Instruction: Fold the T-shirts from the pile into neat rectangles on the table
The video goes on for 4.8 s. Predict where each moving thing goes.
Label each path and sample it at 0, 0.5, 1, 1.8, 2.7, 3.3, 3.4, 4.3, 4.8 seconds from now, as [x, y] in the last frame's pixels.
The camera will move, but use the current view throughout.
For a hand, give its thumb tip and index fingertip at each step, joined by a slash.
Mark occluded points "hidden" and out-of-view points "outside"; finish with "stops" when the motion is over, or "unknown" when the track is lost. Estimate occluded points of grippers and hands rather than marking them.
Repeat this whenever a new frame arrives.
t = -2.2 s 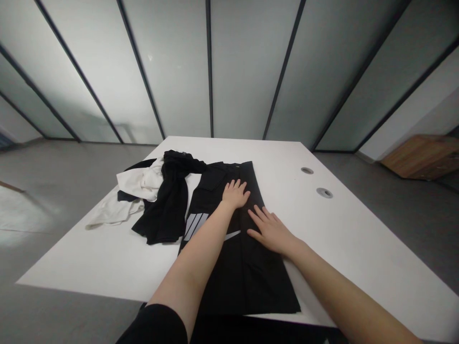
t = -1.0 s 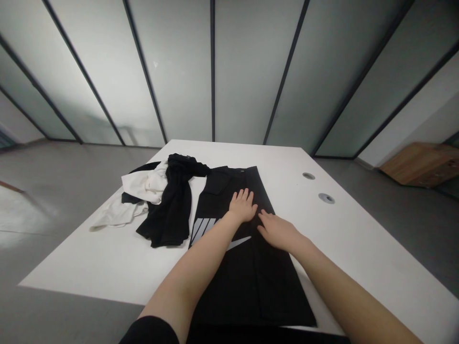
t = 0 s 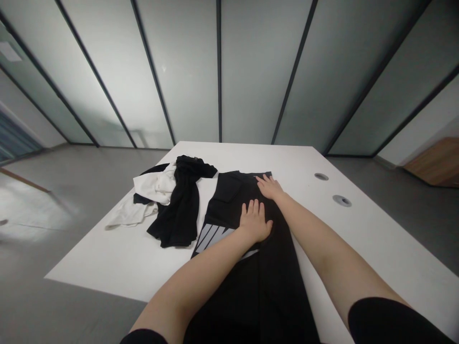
black Nike T-shirt: [248, 244] [247, 244] [244, 235] [251, 193] [254, 194] [254, 197] [253, 198] [253, 215] [252, 216]
left hand: [272, 220]/[261, 203] [271, 221]/[260, 204] [251, 208]/[250, 207] [263, 218]/[258, 203] [288, 255]/[283, 229] [294, 254]/[280, 244] [289, 259]/[277, 248] [289, 248]/[278, 242] [284, 247]/[278, 226]
right hand: [258, 182]/[256, 177] [261, 184]/[256, 183] [256, 214]/[255, 203] [263, 184]/[262, 179] [260, 195]/[264, 183] [276, 189]/[272, 188] [275, 192]/[272, 192] [272, 192]/[267, 194] [270, 196]/[270, 188]

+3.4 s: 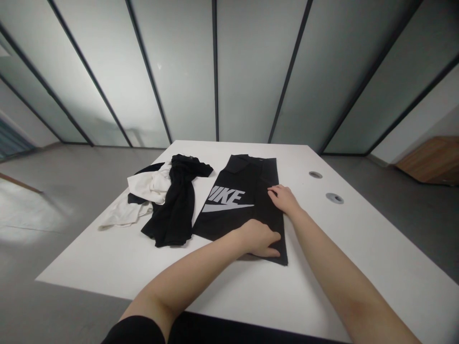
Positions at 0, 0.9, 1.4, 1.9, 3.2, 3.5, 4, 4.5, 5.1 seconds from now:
black Nike T-shirt: [247, 197] [247, 214] [246, 215] [247, 215] [242, 207] [240, 207] [244, 182] [244, 187] [261, 195]
left hand: [281, 257]/[270, 245] [281, 246]/[271, 240] [277, 245]/[271, 224] [278, 248]/[271, 226] [254, 222]/[245, 225] [230, 205]/[224, 211] [230, 199]/[230, 193] [235, 200]/[233, 201] [233, 199]/[232, 192]
right hand: [269, 190]/[266, 191] [266, 191]/[261, 192] [264, 194]/[265, 187] [265, 183]/[271, 176] [253, 208]/[259, 208] [239, 215]/[248, 202] [248, 186]/[253, 178] [253, 187]/[252, 182] [275, 201]/[272, 192]

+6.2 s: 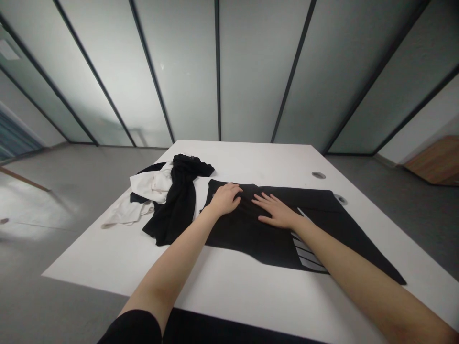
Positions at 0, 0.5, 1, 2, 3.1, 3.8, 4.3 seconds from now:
black Nike T-shirt: [283, 223] [283, 226] [281, 228] [282, 227] [268, 205] stops
left hand: [239, 199]/[242, 192] [228, 192]/[222, 193] [234, 199]/[234, 190] [240, 203]/[233, 198] [234, 197]/[228, 190] [240, 214]/[233, 202] [240, 227]/[243, 227]
right hand: [257, 219]/[251, 202] [276, 195]/[282, 188] [242, 204]/[243, 193] [254, 213]/[256, 199] [237, 197]/[244, 186] [266, 232]/[260, 216] [261, 242]/[259, 228]

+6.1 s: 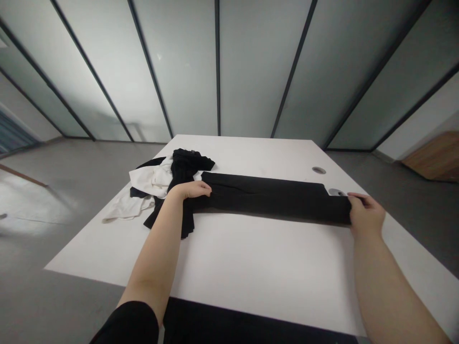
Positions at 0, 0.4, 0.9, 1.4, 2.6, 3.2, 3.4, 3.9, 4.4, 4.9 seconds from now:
black Nike T-shirt: [267, 198] [265, 197] [266, 198] [266, 198] [281, 199] [278, 208] [277, 207] [271, 199] [252, 196] [252, 186]
left hand: [210, 196]/[209, 198] [214, 185]/[213, 184] [212, 183]/[213, 181] [242, 197]/[233, 187] [233, 192]/[224, 188] [221, 185]/[213, 178] [224, 185]/[216, 178] [234, 189]/[232, 182] [236, 190]/[237, 185] [238, 195]/[240, 189]

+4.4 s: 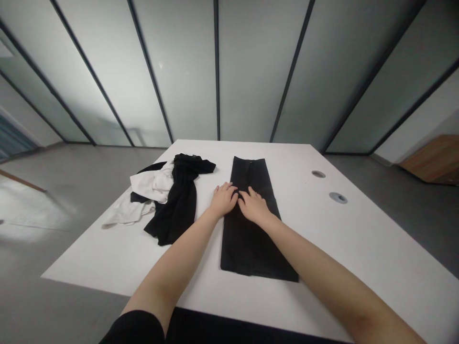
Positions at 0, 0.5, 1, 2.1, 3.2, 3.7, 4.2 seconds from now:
black Nike T-shirt: [252, 201] [251, 191] [248, 179] [249, 179] [243, 188] stops
left hand: [235, 195]/[237, 190] [238, 200]/[240, 194] [239, 203]/[239, 192] [250, 212]/[246, 198] [246, 218]/[238, 204] [245, 220]/[237, 204] [237, 212]/[237, 208]
right hand: [238, 200]/[239, 193] [239, 202]/[243, 190] [242, 191]/[241, 184] [259, 220]/[251, 218] [243, 232]/[244, 212] [246, 226]/[246, 212] [238, 241]/[237, 223]

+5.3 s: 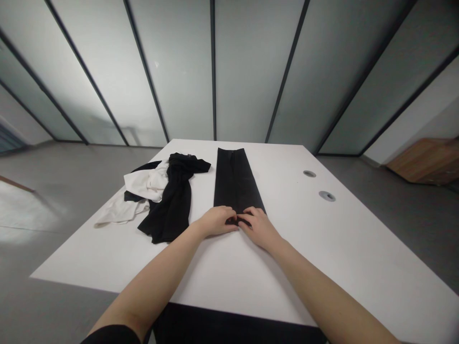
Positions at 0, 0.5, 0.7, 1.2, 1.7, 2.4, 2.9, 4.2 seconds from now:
black Nike T-shirt: [236, 182] [236, 181] [236, 181] [236, 181] [235, 182] [236, 183] [236, 192] [238, 229]
left hand: [236, 226]/[235, 223] [235, 222]/[234, 223] [237, 228]/[233, 226] [237, 223]/[233, 223] [236, 226]/[233, 225] [235, 219]/[235, 208] [237, 214]/[235, 213] [235, 216]/[232, 217]
right hand: [240, 222]/[236, 218] [242, 224]/[237, 220] [242, 225]/[238, 228] [243, 223]/[240, 225] [243, 223]/[241, 226] [242, 221]/[237, 210] [242, 220]/[238, 218] [239, 223]/[237, 223]

